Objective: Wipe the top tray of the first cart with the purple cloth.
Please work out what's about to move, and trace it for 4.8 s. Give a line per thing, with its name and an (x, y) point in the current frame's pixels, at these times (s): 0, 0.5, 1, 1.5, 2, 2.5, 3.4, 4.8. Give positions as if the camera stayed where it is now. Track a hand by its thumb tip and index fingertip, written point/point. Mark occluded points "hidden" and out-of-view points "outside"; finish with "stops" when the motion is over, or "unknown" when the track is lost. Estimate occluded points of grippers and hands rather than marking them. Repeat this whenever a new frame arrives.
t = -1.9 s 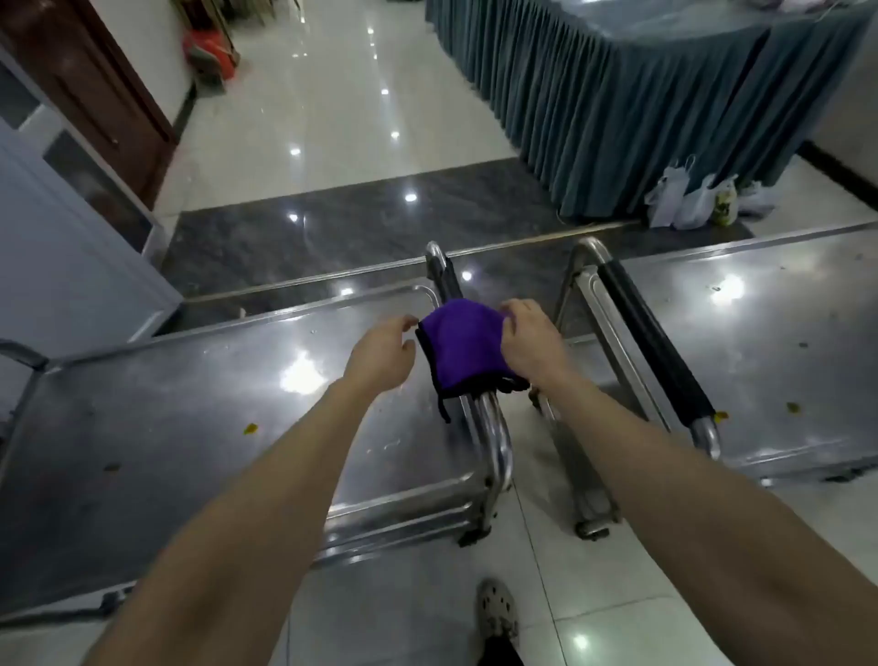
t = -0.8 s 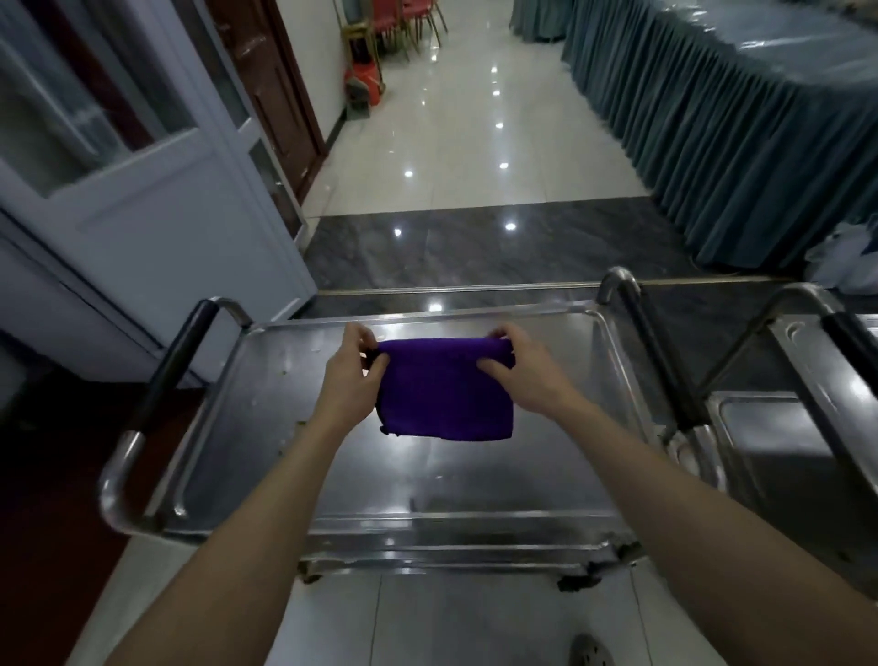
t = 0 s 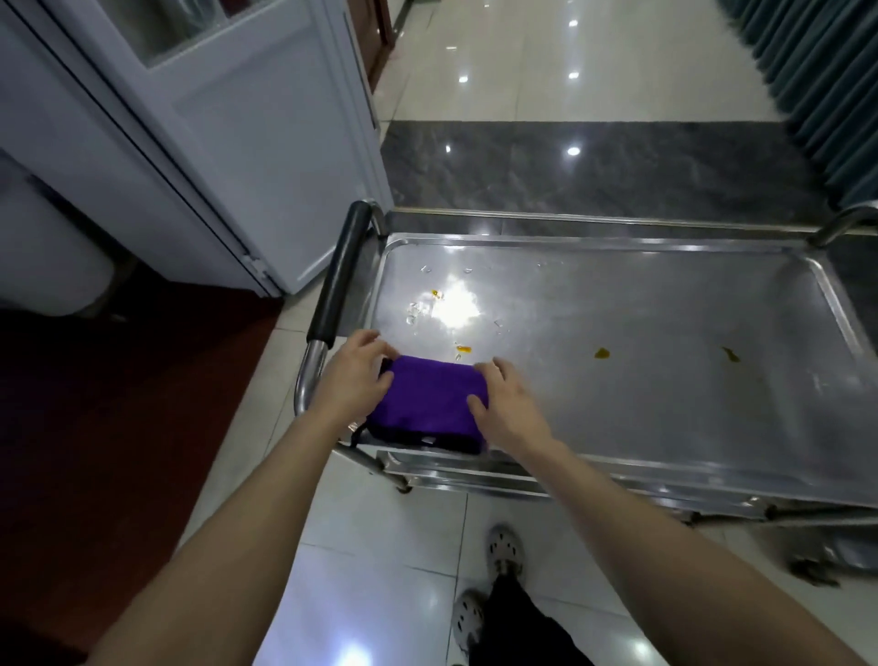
purple cloth with black trim: (428, 402) (430, 404) (433, 378) (435, 262) (410, 395) (431, 261) (476, 371) (509, 282)
left hand: (392, 377)/(398, 359) (354, 296)/(348, 266) (356, 281)/(344, 237) (357, 275)/(345, 232) (360, 281)/(347, 234) (359, 277)/(348, 226) (358, 278)/(352, 226) (423, 334)/(457, 264)
right hand: (471, 395)/(477, 368) (398, 413)/(416, 376) (398, 386)/(419, 352) (404, 265)/(419, 247) (373, 417)/(391, 378) (393, 263)/(415, 245) (466, 385)/(482, 355) (478, 289)/(499, 268)

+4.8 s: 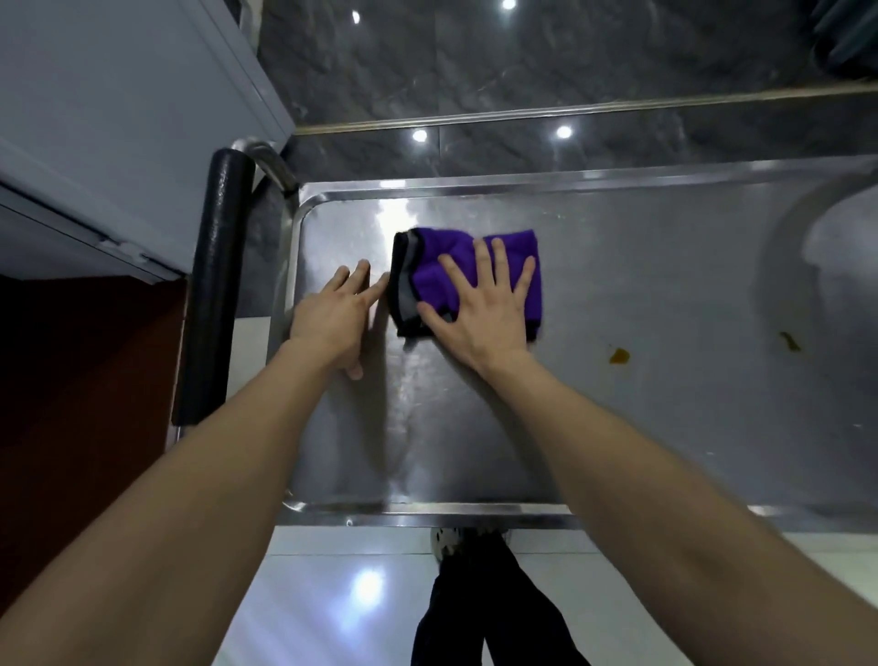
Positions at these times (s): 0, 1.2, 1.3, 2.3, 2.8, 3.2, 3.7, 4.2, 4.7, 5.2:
purple cloth with black trim: (466, 283) (550, 217) (549, 220) (768, 432) (804, 396) (754, 340) (771, 225) (744, 216) (712, 253) (631, 231)
left hand: (357, 382)/(386, 264) (450, 381)/(470, 278) (447, 381)/(468, 278) (580, 364)/(583, 329) (660, 442)/(641, 326) (664, 443)/(640, 316) (673, 433)/(651, 309) (678, 432)/(658, 306) (696, 438)/(646, 315) (553, 435)/(487, 325)
right hand: (423, 305)/(450, 259) (529, 227)/(536, 187) (527, 232)/(532, 194) (738, 440)/(763, 398) (779, 415)/(795, 364) (731, 360)/(734, 309) (751, 236)/(758, 202) (728, 229)/(727, 191) (685, 272)/(695, 221) (594, 240)/(617, 203)

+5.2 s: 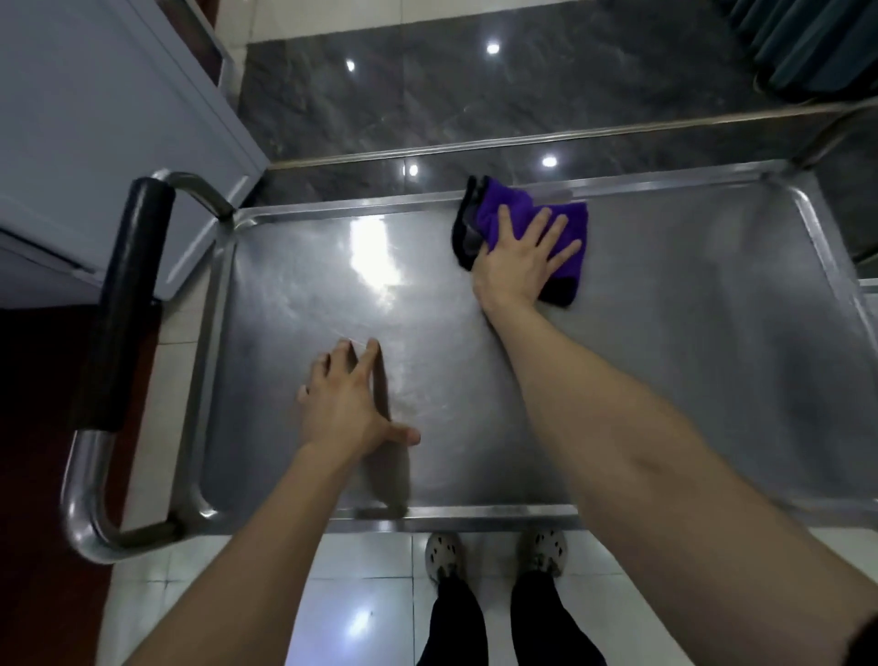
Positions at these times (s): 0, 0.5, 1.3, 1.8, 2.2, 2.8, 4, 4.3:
purple cloth with black trim: (521, 240) (425, 252) (465, 282) (487, 355) (743, 392) (821, 440) (490, 391) (371, 453)
left hand: (431, 434)/(373, 329) (429, 431)/(374, 330) (434, 435)/(380, 333) (439, 437)/(384, 336) (454, 445)/(415, 387) (564, 543)/(489, 414) (325, 538)/(292, 414) (310, 531)/(246, 402)
right hand: (487, 249)/(507, 215) (411, 267)/(411, 232) (449, 306)/(455, 264) (461, 389)/(474, 342) (706, 413)/(736, 381) (766, 461)/(799, 422) (460, 416)/(480, 382) (364, 503)/(362, 462)

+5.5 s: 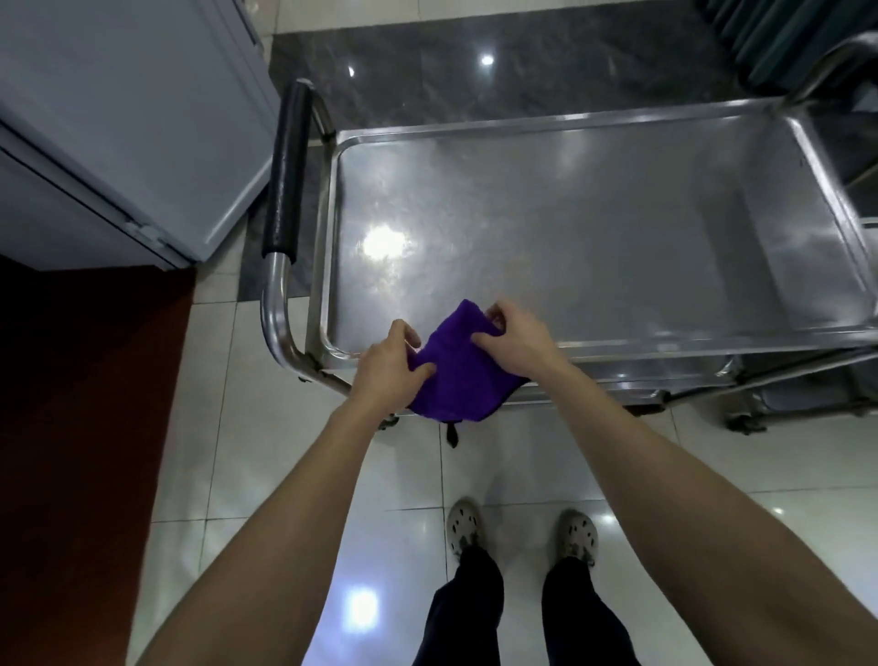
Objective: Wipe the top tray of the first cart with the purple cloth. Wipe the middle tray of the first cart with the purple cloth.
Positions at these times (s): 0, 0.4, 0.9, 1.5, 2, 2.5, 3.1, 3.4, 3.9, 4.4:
purple cloth with black trim: (462, 365) (488, 437) (469, 508) (439, 439) (423, 399) (427, 370) (409, 356) (403, 319) (402, 313) (461, 345)
left hand: (436, 364)/(417, 347) (451, 437)/(452, 427) (416, 492)/(392, 483) (407, 442)/(402, 412) (396, 409)/(388, 409) (354, 365)/(353, 380) (352, 365)/(354, 381) (351, 364)/(351, 380) (352, 362)/(350, 379) (356, 371)/(339, 368)
right hand: (474, 335)/(484, 323) (527, 429)/(544, 414) (510, 493)/(525, 481) (479, 421)/(492, 409) (432, 394)/(442, 372) (404, 368)/(403, 345) (379, 366)/(388, 342) (380, 326)/(384, 307) (383, 323)/(385, 303) (442, 353)/(444, 331)

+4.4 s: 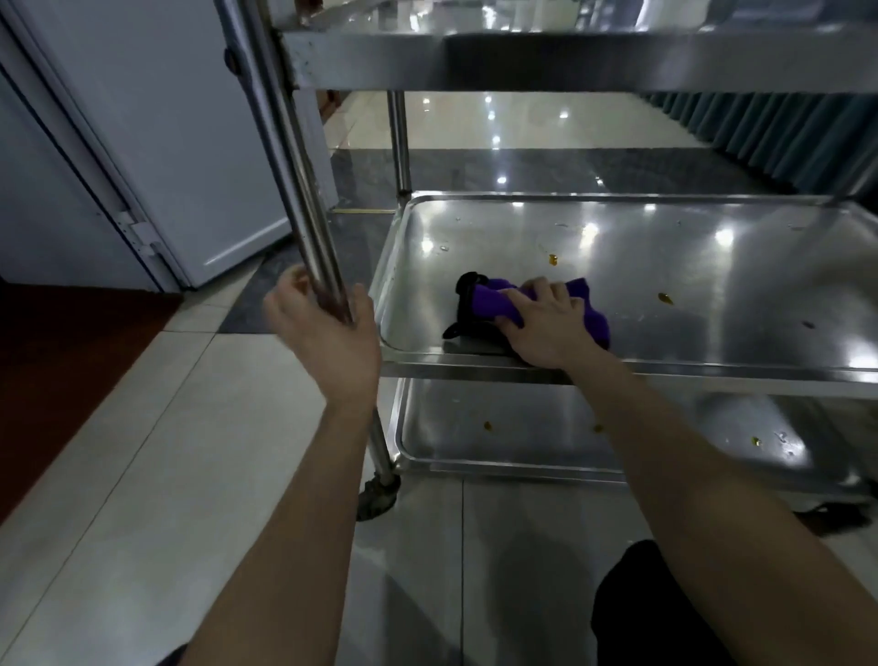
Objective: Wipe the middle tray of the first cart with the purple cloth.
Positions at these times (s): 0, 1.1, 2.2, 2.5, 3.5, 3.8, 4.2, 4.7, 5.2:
purple cloth with black trim: (531, 313) (572, 277) (622, 328) (720, 307) (709, 310) (801, 303) (849, 304) (864, 310) (861, 308)
left hand: (352, 292)/(322, 287) (479, 285)/(445, 273) (462, 278)/(436, 274) (555, 283)/(518, 273) (667, 294)/(629, 262) (674, 295)/(637, 265) (669, 295)/(632, 266) (660, 290)/(618, 267) (761, 288)/(723, 271)
right hand: (499, 321)/(503, 293) (551, 281)/(550, 258) (604, 341)/(589, 316) (692, 311)/(702, 289) (670, 315)/(663, 281) (762, 294)/(774, 267) (829, 296)/(836, 267) (836, 300)/(834, 269) (821, 302)/(851, 256)

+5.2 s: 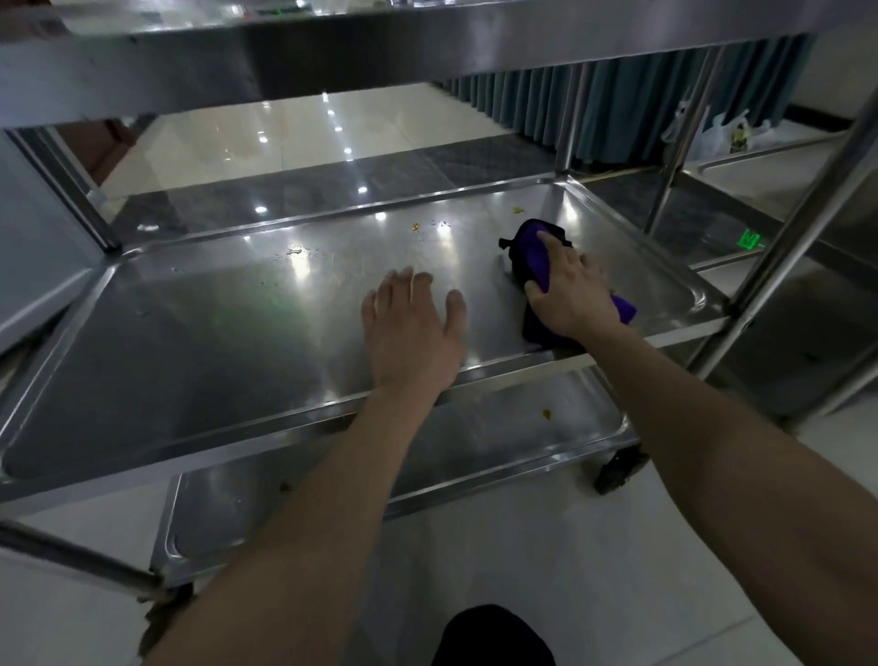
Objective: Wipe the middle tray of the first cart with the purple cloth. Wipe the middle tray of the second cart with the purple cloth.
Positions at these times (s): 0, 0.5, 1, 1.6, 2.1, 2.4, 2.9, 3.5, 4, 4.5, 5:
purple cloth with black trim: (562, 280) (560, 289) (572, 282) (627, 254) (600, 281) (618, 265) (624, 252) (679, 294) hidden hidden hidden
left hand: (447, 292)/(423, 279) (505, 304)/(481, 280) (494, 288)/(465, 268) (505, 285)/(477, 264) (505, 283)/(475, 263) (513, 280)/(483, 260) (524, 272)/(488, 251) (698, 306)/(625, 299) unknown
right hand: (531, 283)/(544, 233) (530, 284)/(529, 247) (560, 286)/(544, 249) (614, 253)/(604, 225) (588, 295)/(555, 269) (593, 274)/(573, 241) (620, 249)/(603, 211) (695, 281)/(721, 272) outside unknown

